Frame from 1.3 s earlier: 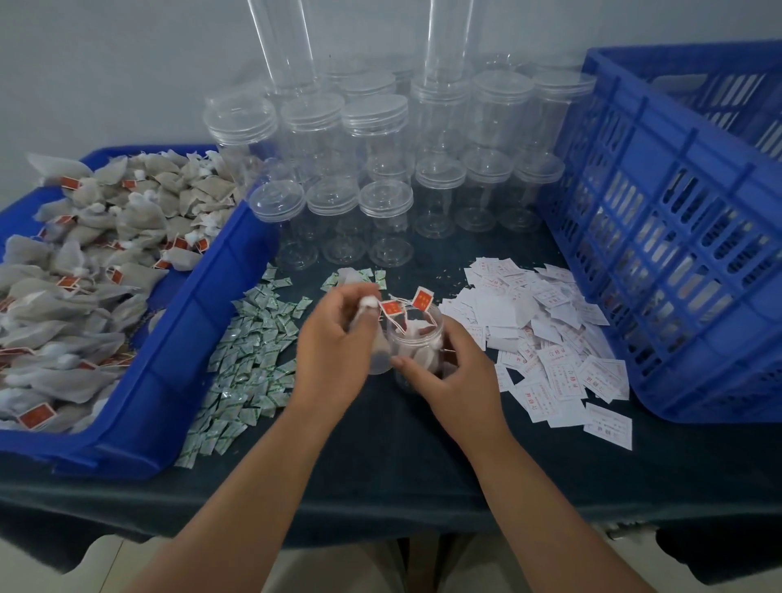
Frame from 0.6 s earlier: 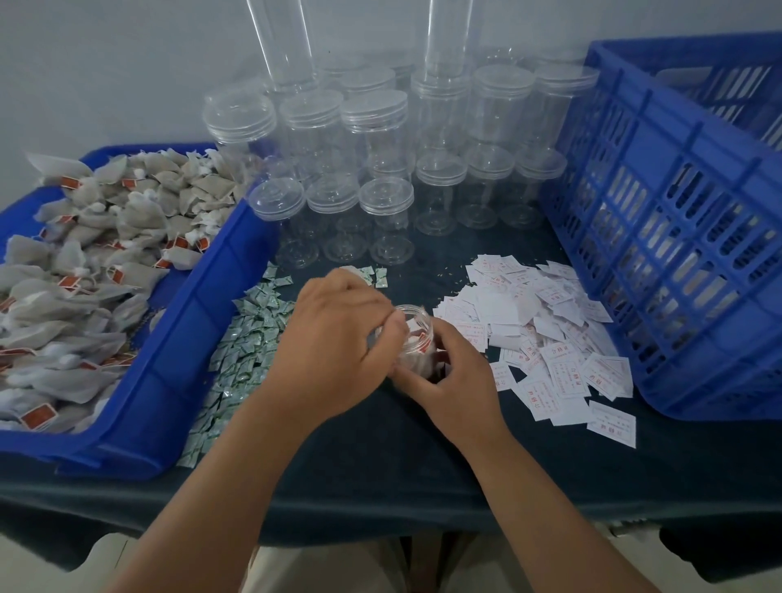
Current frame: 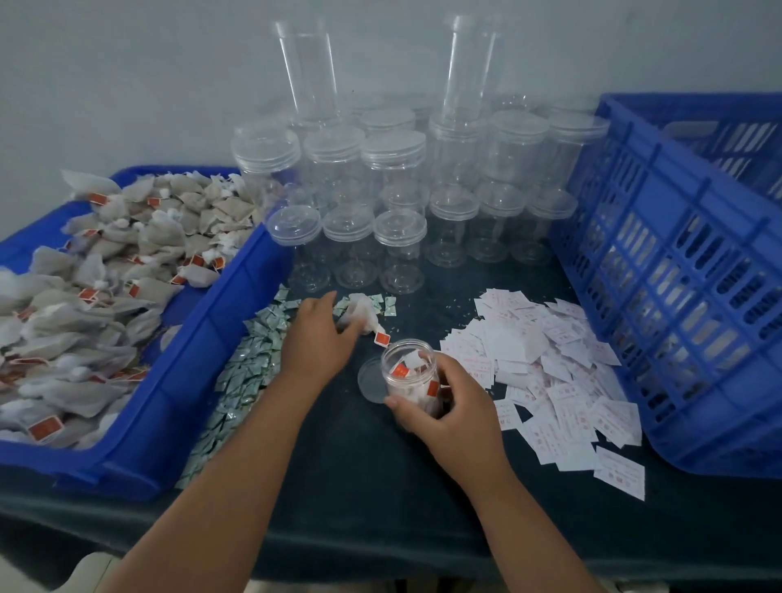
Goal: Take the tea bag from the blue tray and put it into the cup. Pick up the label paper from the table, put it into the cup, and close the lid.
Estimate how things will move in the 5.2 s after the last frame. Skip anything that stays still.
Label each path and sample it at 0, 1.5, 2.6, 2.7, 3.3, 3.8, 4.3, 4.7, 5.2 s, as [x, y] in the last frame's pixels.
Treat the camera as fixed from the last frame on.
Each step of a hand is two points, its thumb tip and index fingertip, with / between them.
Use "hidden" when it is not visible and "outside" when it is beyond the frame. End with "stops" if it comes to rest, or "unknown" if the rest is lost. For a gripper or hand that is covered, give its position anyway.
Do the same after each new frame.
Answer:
small clear plastic jar: [413, 378] [419, 380] [433, 368] [468, 357] [474, 358] [448, 366] [439, 373] [434, 370] [426, 375]
small clear plastic lid: [375, 380] [375, 380] [375, 380] [375, 380] [375, 380] [375, 380] [375, 380] [375, 380] [378, 337]
tea bag with red tag: [358, 312] [416, 373] [433, 369] [468, 360] [476, 358] [455, 369] [445, 377] [440, 377] [433, 383]
small green sachet: hidden hidden [431, 352] [466, 341] [472, 337] [443, 343] hidden hidden hidden
white paper label with red print: hidden hidden hidden [419, 364] [421, 346] [425, 355] [431, 368] [430, 357] [421, 364]
left hand: [359, 321]/[337, 302] [313, 351]/[303, 347] [402, 302]/[400, 314] [400, 322]/[406, 327] [421, 334]/[421, 341] [446, 369]/[440, 369] [448, 387]/[446, 353] [371, 315]/[383, 322] [395, 328]/[389, 317]
right hand: [390, 398]/[409, 362] [395, 397]/[420, 360] [410, 384]/[438, 343] [443, 365]/[471, 337] [456, 355]/[475, 341] [425, 376]/[449, 345] [418, 386]/[437, 343] [409, 386]/[439, 347] [406, 393]/[425, 347]

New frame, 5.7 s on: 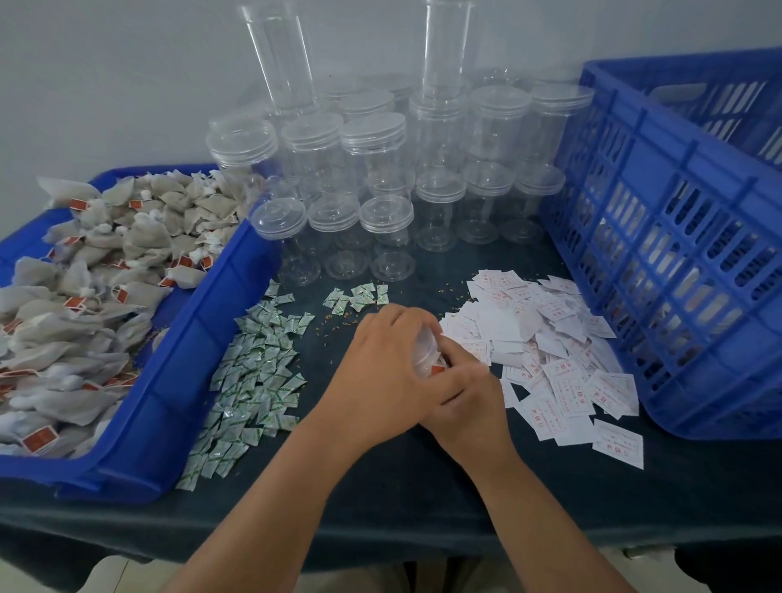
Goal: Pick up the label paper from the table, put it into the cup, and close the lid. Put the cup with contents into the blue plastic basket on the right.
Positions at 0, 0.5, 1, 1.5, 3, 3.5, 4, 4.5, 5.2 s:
small clear plastic jar: [430, 366] [432, 384] [425, 408] [424, 414] outside hidden hidden hidden hidden
small clear plastic lid: [423, 346] [418, 341] [415, 350] [413, 361] outside hidden hidden hidden hidden
left hand: [479, 368]/[444, 336] [466, 335]/[449, 324] [447, 364]/[439, 313] [441, 377]/[447, 322] [527, 280]/[528, 301] [511, 274]/[507, 300] [509, 281]/[506, 302] [503, 273]/[493, 294] [364, 317]/[346, 353]
right hand: [403, 390]/[408, 351] [407, 386]/[413, 369] [411, 389]/[404, 381] [410, 392]/[399, 387] outside unknown

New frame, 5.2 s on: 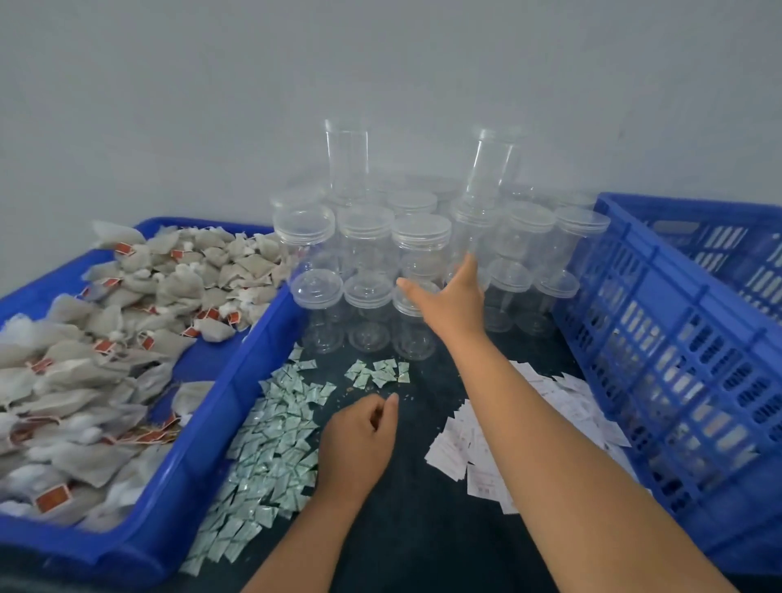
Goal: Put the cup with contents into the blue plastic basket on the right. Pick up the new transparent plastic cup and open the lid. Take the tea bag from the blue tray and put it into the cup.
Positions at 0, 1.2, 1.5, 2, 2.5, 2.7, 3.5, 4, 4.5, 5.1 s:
large clear plastic jar: [422, 258] [436, 457] [472, 432] [444, 431] [441, 437] [436, 441] [441, 437] [442, 436] [442, 437] [420, 446]
large clear plastic lid: [422, 229] [433, 421] [377, 394] [385, 454] stops
bunch of tea bags: hidden hidden hidden hidden hidden hidden hidden hidden [184, 345] [376, 356]
left hand: [392, 398]/[370, 433] [472, 445]/[468, 399] [373, 341]/[387, 369] [385, 410]/[379, 406] [198, 343]/[231, 332] [135, 490]/[181, 444] [174, 353]/[191, 336] [194, 394]/[207, 384] [196, 311]/[196, 329] [401, 343]/[382, 350]
right hand: [398, 276]/[463, 251] [389, 484]/[433, 419] [424, 458]/[489, 405] [402, 472]/[453, 409] [405, 486]/[447, 412] [402, 489]/[443, 422] [400, 474]/[440, 430] [402, 473]/[441, 429] [405, 473]/[444, 426] [388, 492]/[429, 420]

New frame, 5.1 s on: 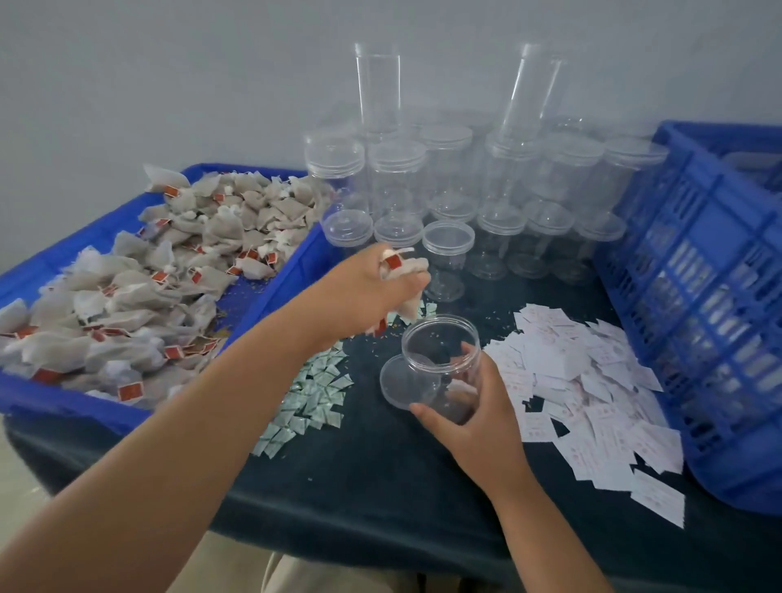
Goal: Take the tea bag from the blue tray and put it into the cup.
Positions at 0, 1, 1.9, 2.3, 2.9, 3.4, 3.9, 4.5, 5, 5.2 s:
bunch of tea bags: [401, 281] [444, 384] [444, 381] [442, 381] [443, 382] [454, 384] [453, 390] stops
bunch of tea bags: hidden hidden [227, 273] [232, 195] [388, 123] [465, 310] [455, 329] [468, 338] [455, 370] [457, 371]
left hand: [425, 269]/[407, 276] [256, 277]/[258, 261] [236, 277]/[239, 281] [252, 197]/[251, 198] [414, 121]/[423, 104] [451, 313]/[451, 291] [437, 326]/[450, 315] [479, 330]/[467, 327] [470, 330]/[471, 352] [469, 319]/[478, 348]
right hand: [409, 406]/[450, 343] [411, 412]/[446, 355] [417, 407]/[445, 355] [414, 409]/[446, 351] [412, 407]/[445, 356] [425, 394]/[456, 365] [418, 400]/[454, 372] [423, 393]/[458, 361] [423, 398]/[458, 351] [420, 398]/[453, 353]

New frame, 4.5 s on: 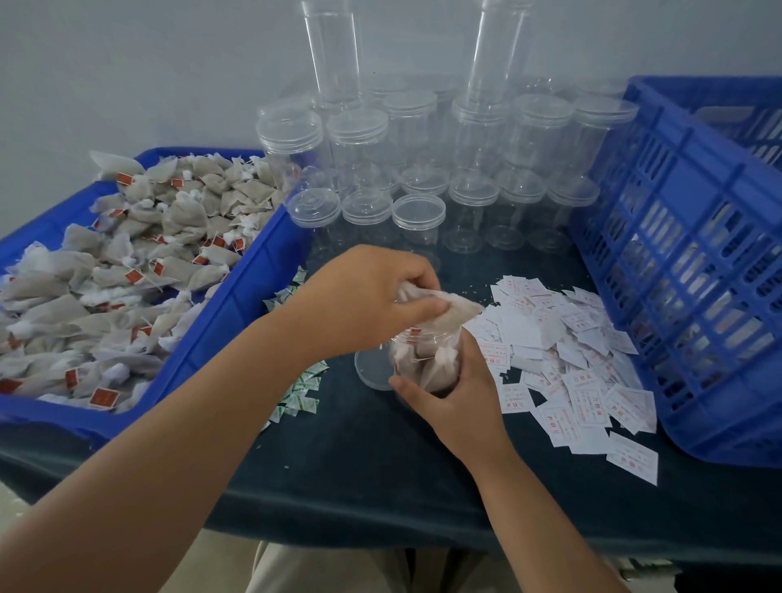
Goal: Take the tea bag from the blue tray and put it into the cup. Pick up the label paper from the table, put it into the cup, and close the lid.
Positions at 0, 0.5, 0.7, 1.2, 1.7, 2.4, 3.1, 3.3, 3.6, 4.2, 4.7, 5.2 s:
large clear plastic jar: [426, 351] [427, 346] [424, 348] [418, 346] [424, 344] [420, 345] [546, 325] [522, 323] [513, 325] [508, 324] [491, 324] [459, 330]
bunch of tea bags: [428, 368] [428, 368] [426, 370] [422, 369] [426, 367] [422, 368] [535, 348] [515, 344] [506, 345] [503, 344] [488, 344] [459, 354]
bunch of tea bags: [435, 313] [424, 347] [426, 348] [418, 348] [425, 349] [421, 349] [537, 331] [516, 328] [507, 329] [504, 329] [489, 328] [459, 341]
white paper label with red print: hidden hidden hidden hidden hidden hidden [449, 363] [453, 355] [451, 356] [442, 334] [442, 269] [459, 318]
left hand: [445, 305]/[433, 302] [437, 305]/[440, 327] [434, 294]/[446, 323] [399, 304]/[401, 304] [327, 364]/[320, 349] [418, 292]/[412, 278] [459, 358]/[450, 342] [456, 351]/[449, 346] [457, 349]/[446, 345] [453, 334]/[446, 328] [437, 246]/[440, 257] [445, 257]/[432, 260]
right hand: [394, 372]/[429, 338] [393, 378]/[429, 327] [390, 378]/[424, 330] [389, 382]/[422, 330] [393, 382]/[424, 332] [387, 385]/[425, 323] [495, 328]/[557, 320] [477, 332]/[536, 317] [466, 333]/[527, 319] [463, 334]/[524, 320] [448, 338]/[504, 313] [424, 356]/[482, 311]

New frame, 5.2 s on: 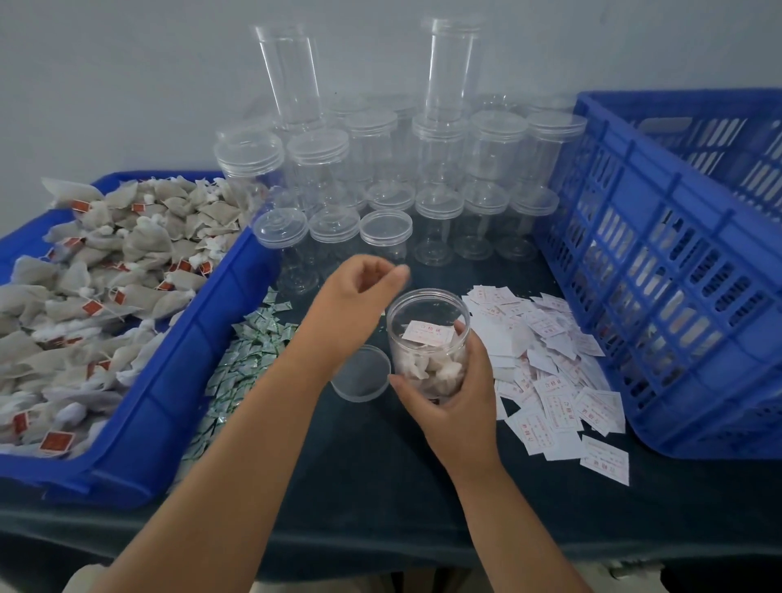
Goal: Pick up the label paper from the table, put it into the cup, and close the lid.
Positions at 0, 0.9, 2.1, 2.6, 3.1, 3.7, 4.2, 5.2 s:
large clear plastic jar: [429, 345] [405, 357] [397, 381] [414, 385] [409, 375] [403, 374] [404, 398] [464, 329]
large clear plastic lid: [360, 373] [345, 303] [385, 335] [401, 351] [398, 329] [390, 334] [399, 343] [475, 295]
bunch of tea bags: [430, 369] [409, 381] [403, 395] [409, 390] [416, 384] [411, 390] [405, 413] hidden
bunch of tea bags: [429, 356] [407, 368] [399, 381] [406, 376] [412, 370] [404, 371] [409, 394] hidden
white paper label with red print: [428, 333] [403, 346] hidden hidden hidden hidden hidden hidden
left hand: [409, 274]/[398, 276] [360, 310]/[362, 288] [412, 360]/[396, 297] [463, 362]/[425, 349] [426, 345]/[414, 300] [408, 369]/[400, 302] [427, 363]/[418, 308] [442, 260]/[477, 259]
right hand: [394, 374]/[450, 324] [376, 396]/[421, 331] [379, 396]/[399, 337] [370, 414]/[393, 361] [380, 389]/[402, 344] [380, 398]/[401, 343] [383, 398]/[398, 355] [435, 344]/[470, 271]

